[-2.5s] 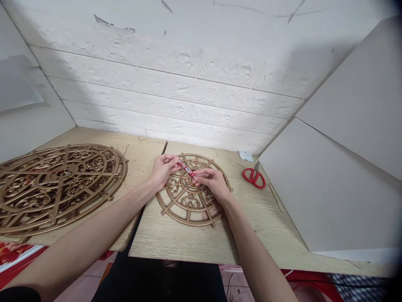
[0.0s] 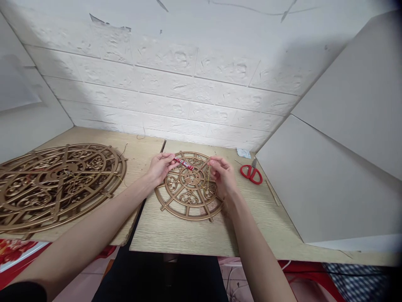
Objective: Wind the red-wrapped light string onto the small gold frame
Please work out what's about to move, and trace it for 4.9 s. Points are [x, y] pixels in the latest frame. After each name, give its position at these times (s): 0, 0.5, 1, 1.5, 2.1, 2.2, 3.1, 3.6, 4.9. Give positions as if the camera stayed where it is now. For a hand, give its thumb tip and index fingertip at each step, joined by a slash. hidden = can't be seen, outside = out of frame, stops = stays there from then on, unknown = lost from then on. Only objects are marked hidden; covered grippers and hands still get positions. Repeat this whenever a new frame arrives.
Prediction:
right hand: [211, 161]/[211, 160] [232, 156]/[233, 159] [212, 162]/[214, 161] [211, 164]/[215, 164] [216, 160]/[218, 159] [218, 159]/[219, 158] [224, 153]/[216, 166] [209, 165]/[204, 157] [197, 168]/[196, 168]

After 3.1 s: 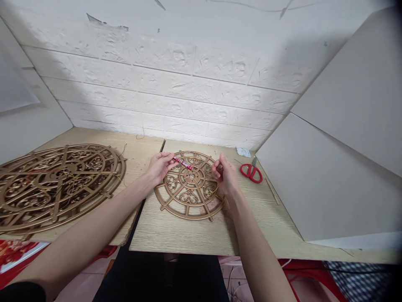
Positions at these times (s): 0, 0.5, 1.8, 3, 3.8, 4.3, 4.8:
right hand: [223, 152]/[216, 166] [208, 164]/[204, 157] [197, 167]/[195, 167] [196, 168]/[194, 167] [197, 170]/[192, 163] stops

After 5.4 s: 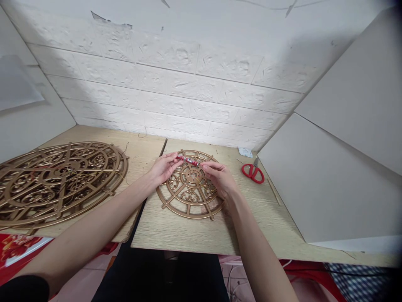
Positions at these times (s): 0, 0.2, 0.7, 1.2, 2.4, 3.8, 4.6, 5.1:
right hand: [202, 167]/[202, 164] [205, 165]/[209, 166] [206, 164]/[203, 160] [205, 164]/[204, 164] [198, 166]/[198, 168] [196, 173]/[190, 165] [201, 170]/[197, 163] [205, 168]/[201, 161]

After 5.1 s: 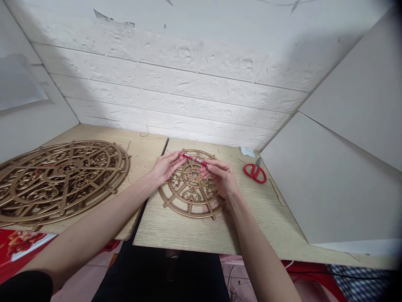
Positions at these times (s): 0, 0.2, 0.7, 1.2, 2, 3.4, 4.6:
red-wrapped light string: [195, 159] [194, 160] [193, 159] [195, 159] [193, 159] [192, 161] [183, 159]
left hand: [179, 154]/[181, 152] [179, 154]/[181, 153] [181, 153]/[183, 152] [187, 156]/[186, 154] [183, 154]/[183, 153] [183, 154]/[184, 154] [181, 151]/[181, 148]
right hand: [207, 167]/[203, 160] [206, 168]/[202, 162] [205, 167]/[201, 160] [206, 166]/[203, 160] [202, 167]/[197, 159] [200, 169]/[195, 163] [246, 156]/[246, 154]

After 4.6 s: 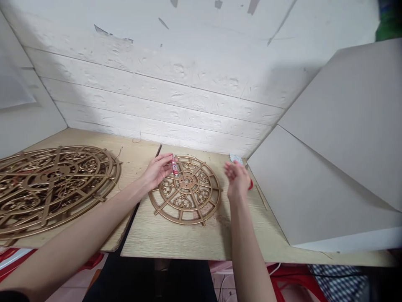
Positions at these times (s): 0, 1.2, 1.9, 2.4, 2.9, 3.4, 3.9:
red-wrapped light string: [175, 166] [170, 169] [186, 176] [182, 185] [183, 187] stops
left hand: [173, 159]/[173, 156] [174, 160]/[178, 159] [184, 168]/[183, 162] [190, 176]/[192, 169] [191, 177]/[192, 166] [191, 177]/[192, 167] [191, 178]/[192, 169]
right hand: [234, 163]/[234, 162] [236, 162]/[236, 160] [193, 170]/[192, 174] stops

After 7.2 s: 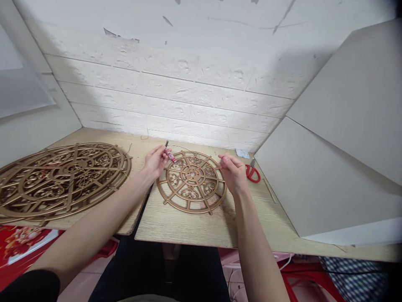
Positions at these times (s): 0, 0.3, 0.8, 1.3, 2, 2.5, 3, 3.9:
right hand: [224, 157]/[221, 157] [236, 154]/[235, 152] [250, 152]/[250, 151] [245, 150]/[232, 155] [203, 177]/[207, 181] [207, 173]/[202, 173] [223, 159]/[221, 157] [250, 152]/[247, 150]

